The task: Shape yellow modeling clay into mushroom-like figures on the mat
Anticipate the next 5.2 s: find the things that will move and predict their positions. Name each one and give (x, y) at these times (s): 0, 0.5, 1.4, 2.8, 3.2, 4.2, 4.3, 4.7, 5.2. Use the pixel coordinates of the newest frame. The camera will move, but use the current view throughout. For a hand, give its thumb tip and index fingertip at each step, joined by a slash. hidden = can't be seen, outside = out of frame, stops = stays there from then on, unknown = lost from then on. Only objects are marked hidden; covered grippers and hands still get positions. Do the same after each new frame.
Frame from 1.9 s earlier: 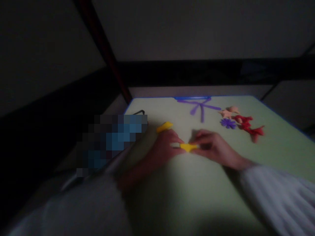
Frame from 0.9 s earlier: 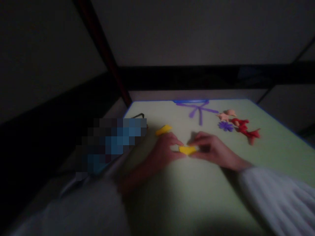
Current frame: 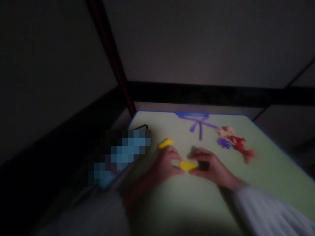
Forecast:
left hand: (182, 172)/(183, 164) (183, 171)/(184, 161) (193, 192)/(198, 163) (189, 191)/(191, 162) (183, 172)/(185, 154) (181, 165)/(181, 163) (181, 165)/(181, 163) (182, 165)/(181, 161) (184, 167)/(184, 160)
right hand: (190, 173)/(187, 162) (191, 172)/(187, 162) (199, 153)/(196, 152) (199, 154)/(196, 156) (194, 161)/(194, 158) (193, 167)/(192, 163) stops

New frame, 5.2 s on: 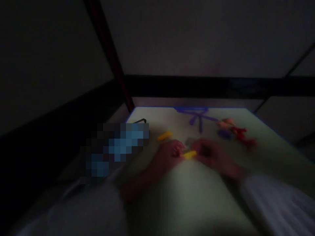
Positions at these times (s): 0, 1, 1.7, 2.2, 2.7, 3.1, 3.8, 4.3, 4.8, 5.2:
flat yellow clay strip: (190, 155) (189, 148) (189, 152) (191, 154) (192, 157) (190, 154) (190, 155) (188, 153) (191, 155) (192, 155)
left hand: (184, 159)/(184, 153) (184, 145)/(182, 144) (185, 150)/(185, 151) (186, 154)/(190, 152) (188, 156)/(192, 156) (187, 156)/(190, 154) (187, 157)/(190, 157) (188, 160)/(191, 151) (189, 161)/(193, 152) (190, 161)/(192, 152)
right hand: (193, 156)/(193, 153) (197, 153)/(196, 151) (192, 156)/(191, 151) (193, 155)/(190, 153) (193, 156)/(192, 153) (191, 158)/(189, 155) (191, 157)/(190, 156) (192, 155)/(191, 151) (190, 158)/(190, 143) (190, 158)/(190, 143)

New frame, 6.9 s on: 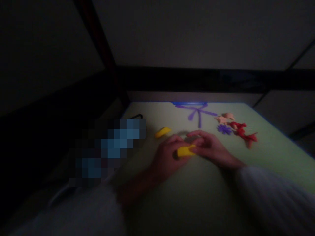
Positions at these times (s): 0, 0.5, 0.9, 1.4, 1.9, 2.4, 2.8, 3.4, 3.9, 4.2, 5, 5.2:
flat yellow clay strip: (186, 151) (184, 149) (182, 150) (182, 150) (182, 149) (183, 149) (188, 141) (192, 139) (196, 139) stops
yellow clay lump: (162, 132) (162, 132) (162, 132) (162, 132) (162, 132) (162, 132) (165, 132) (170, 132) (191, 152) (195, 153) (191, 143) (187, 142)
small yellow clay chunk: hidden hidden hidden hidden hidden hidden hidden hidden hidden hidden (224, 137) (232, 133)
left hand: (189, 156)/(192, 147) (186, 152)/(190, 145) (189, 153)/(192, 143) (189, 153)/(191, 144) (188, 153)/(190, 144) (188, 153)/(189, 143) (175, 142)/(175, 133) (169, 138)/(171, 130) (194, 158)/(192, 141) (195, 159)/(194, 144) (190, 152)/(187, 140) (185, 146)/(182, 137)
right hand: (190, 152)/(188, 138) (187, 147)/(188, 136) (187, 150)/(187, 137) (186, 151)/(187, 137) (188, 150)/(188, 136) (189, 148)/(189, 136) (194, 140)/(195, 135) (201, 135)/(200, 133) (191, 148)/(193, 153) (192, 147)/(194, 158) (213, 128)/(218, 143) (221, 124)/(217, 135)

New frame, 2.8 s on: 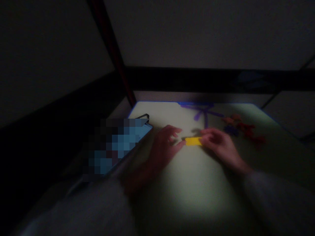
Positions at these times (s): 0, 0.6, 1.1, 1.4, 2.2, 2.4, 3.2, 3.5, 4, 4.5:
flat yellow clay strip: (193, 141) (198, 139) (202, 140) stops
yellow clay lump: (172, 132) (176, 132) (198, 152) (202, 153) (198, 143) (193, 141) (193, 140) (192, 141) (191, 143) (196, 150)
small yellow clay chunk: hidden hidden hidden hidden (232, 138) (240, 134) hidden hidden (217, 161) (217, 161)
left hand: (180, 142)/(181, 133) (174, 137)/(176, 129) (200, 158)/(199, 141) (201, 159)/(200, 144) (196, 152)/(193, 140) (191, 146)/(188, 137) (190, 144)/(186, 139) (188, 141)/(188, 138) (188, 139)/(189, 139) (191, 140)/(192, 142)
right hand: (200, 140)/(201, 135) (207, 135)/(205, 134) (198, 148)/(199, 153) (199, 147)/(200, 158) (220, 129)/(225, 144) (228, 125)/(223, 136) (223, 128)/(218, 130) (207, 146)/(204, 144) (212, 138)/(210, 136) (205, 156)/(199, 145)

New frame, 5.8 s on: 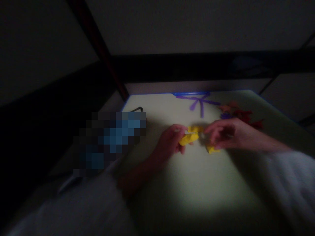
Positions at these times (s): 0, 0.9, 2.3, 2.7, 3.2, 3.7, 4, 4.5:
yellow clay lump: (188, 139) (189, 139) (187, 137) (187, 137) (185, 136) (183, 134) (192, 141) (198, 139)
small yellow clay chunk: (213, 149) (215, 145) (206, 146) (209, 146) stops
left hand: (187, 128)/(189, 131) (188, 129)/(189, 131) (186, 129)/(187, 131) (186, 128)/(187, 131) (183, 128)/(184, 129) (181, 126)/(182, 127) (191, 132)/(189, 134) (195, 134)/(191, 135)
right hand: (214, 150)/(205, 136) (225, 142)/(211, 134) (209, 149)/(197, 135) (211, 144)/(202, 121) (203, 146)/(194, 138) (204, 143)/(201, 135) (201, 146)/(200, 127) (196, 149)/(194, 134)

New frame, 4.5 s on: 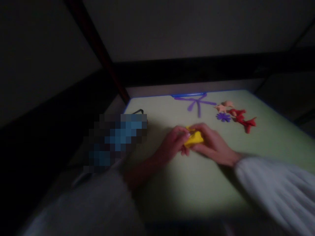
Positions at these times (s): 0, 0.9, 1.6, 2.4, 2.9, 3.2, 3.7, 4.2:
yellow clay lump: (194, 138) (196, 149) (178, 122) (187, 136) (189, 136) (188, 135) (184, 131) (180, 126)
ragged yellow clay scrap: hidden hidden (218, 118) (205, 129) (196, 135) (208, 122) (194, 142) hidden
left hand: (191, 134)/(188, 134) (195, 139)/(196, 138) (180, 126)/(180, 124) (192, 142)/(188, 136) (192, 143)/(187, 142) (189, 139)/(186, 135) (170, 133)/(173, 119) (183, 130)/(180, 126)
right hand: (192, 147)/(190, 134) (194, 143)/(197, 151) (223, 105)/(215, 118) (203, 128)/(201, 129) (197, 135)/(198, 135) (211, 118)/(211, 119) (198, 144)/(198, 140) (198, 141)/(195, 138)

